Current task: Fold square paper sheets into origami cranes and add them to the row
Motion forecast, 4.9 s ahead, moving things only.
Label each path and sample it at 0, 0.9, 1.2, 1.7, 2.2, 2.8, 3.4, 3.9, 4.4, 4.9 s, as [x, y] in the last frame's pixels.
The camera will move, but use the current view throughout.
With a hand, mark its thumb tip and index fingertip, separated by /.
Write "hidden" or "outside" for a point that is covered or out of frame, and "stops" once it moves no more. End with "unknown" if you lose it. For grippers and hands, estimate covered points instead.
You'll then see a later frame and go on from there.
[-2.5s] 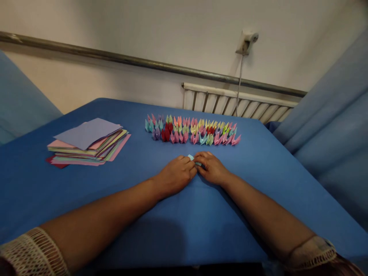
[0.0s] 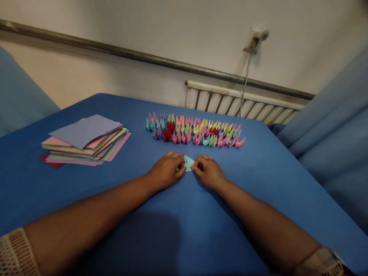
left hand: [185, 168]/[183, 169] [186, 177]/[191, 170] [188, 166]/[188, 168] [189, 166]/[194, 157] [189, 169]/[194, 158] [187, 169]/[192, 158] [190, 159]/[187, 159] [189, 163]/[186, 162] [187, 165]/[185, 162] [188, 167]/[190, 153]
right hand: [193, 167]/[195, 169] [196, 175]/[190, 169] [195, 173]/[191, 171] [192, 167]/[199, 160] [191, 167]/[196, 159] [191, 164]/[190, 166] [188, 158]/[191, 161] stops

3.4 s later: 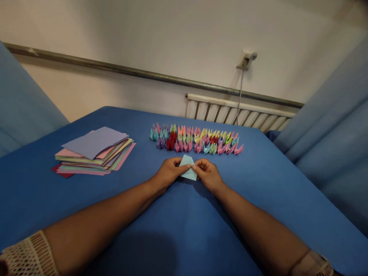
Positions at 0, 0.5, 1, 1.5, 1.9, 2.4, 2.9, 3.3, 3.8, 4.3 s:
light blue origami paper: [189, 168] [189, 174] [192, 172] [193, 170] [192, 169] [189, 166] [192, 165] [189, 160] stops
left hand: [194, 166]/[191, 166] [193, 170]/[190, 169] [191, 172]/[189, 169] [192, 173]/[193, 161] [192, 167]/[195, 164] [189, 159]/[190, 166] [192, 172]/[191, 151] [189, 166]/[188, 153] stops
right hand: [192, 165]/[195, 168] [192, 166]/[194, 167] [192, 165]/[194, 170] [192, 165]/[195, 168] [190, 171]/[194, 166] [192, 167]/[197, 169] [198, 160]/[201, 169] [196, 165]/[194, 164] stops

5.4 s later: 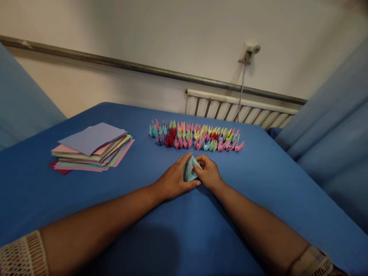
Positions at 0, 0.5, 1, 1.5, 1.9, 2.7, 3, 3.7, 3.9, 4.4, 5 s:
light blue origami paper: [191, 169] [188, 167] [189, 168] [188, 167] [188, 165] [188, 167] [190, 170] [190, 169] [189, 169] [189, 172] [187, 175]
left hand: [199, 183]/[195, 155] [184, 163]/[187, 159] [185, 161]/[185, 160] [187, 163]/[185, 157] [187, 160]/[183, 154] [192, 165]/[188, 158] [193, 171]/[190, 163] [194, 164]/[191, 164] [193, 166]/[189, 165] [193, 172]/[190, 163] [184, 173]/[189, 161]
right hand: [191, 165]/[193, 164] [191, 165]/[192, 157] [194, 167]/[190, 162] [193, 166]/[193, 162] [191, 165]/[193, 164] [192, 161]/[196, 165] [191, 163]/[196, 166] [194, 159]/[197, 165] [194, 161]/[197, 168] [195, 160]/[198, 166] [198, 174]/[200, 177]

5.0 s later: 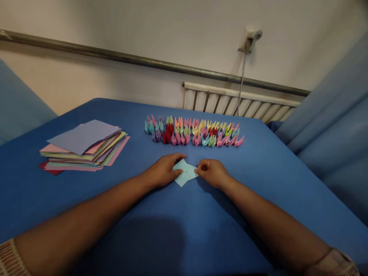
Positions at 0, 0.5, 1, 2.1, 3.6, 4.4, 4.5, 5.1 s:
light blue origami paper: [185, 172] [193, 173] [192, 173] [194, 172] [196, 170] stops
left hand: [182, 171]/[187, 158] [189, 175]/[196, 174] [193, 177]/[191, 173] [193, 173]/[190, 175] [199, 172]/[196, 173] [198, 172]/[196, 173] [198, 173]/[196, 172] [199, 172]/[200, 171]
right hand: [196, 171]/[198, 174] [214, 172]/[206, 171] [214, 185]/[202, 178] [214, 187]/[200, 175] [213, 186]/[202, 174] [211, 186]/[204, 173] [212, 187]/[202, 174] [211, 186]/[207, 171]

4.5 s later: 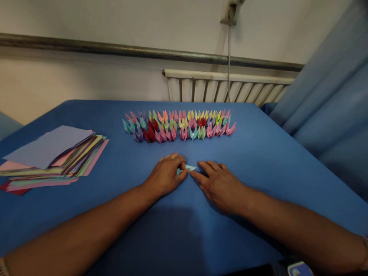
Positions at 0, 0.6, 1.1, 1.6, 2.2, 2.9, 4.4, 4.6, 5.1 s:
light blue origami paper: [185, 169] [187, 169] [189, 170] [186, 170] [182, 174] [170, 174] [162, 164] [164, 167] [175, 170]
right hand: [202, 184]/[191, 172] [201, 184]/[197, 167] [201, 184]/[197, 170] [197, 186]/[196, 165] [190, 190]/[189, 165] [178, 189]/[172, 175] [167, 173]/[176, 173] [171, 169]/[178, 167] [180, 168]/[181, 162]

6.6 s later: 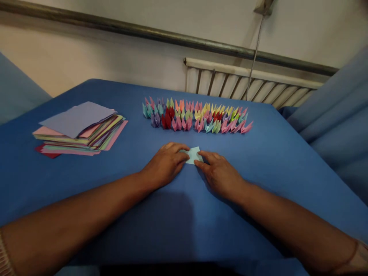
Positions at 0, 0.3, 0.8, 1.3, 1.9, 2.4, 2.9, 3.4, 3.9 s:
light blue origami paper: [193, 156] [191, 156] [191, 156] [202, 166] [199, 162] [196, 161] [197, 161] [200, 162] [198, 165]
left hand: [185, 163]/[189, 161] [184, 168]/[189, 164] [188, 166]/[190, 164] [195, 171]/[198, 165] [188, 170]/[193, 167] [190, 167]/[190, 167] [191, 164]/[192, 164] [192, 170]/[198, 169] [191, 161]/[193, 162]
right hand: [203, 170]/[194, 163] [206, 173]/[199, 168] [192, 151]/[190, 147] [210, 165]/[206, 159] [203, 171]/[201, 168] [200, 167]/[203, 170] [200, 162]/[203, 166] [200, 165]/[194, 158] [203, 170]/[199, 164]

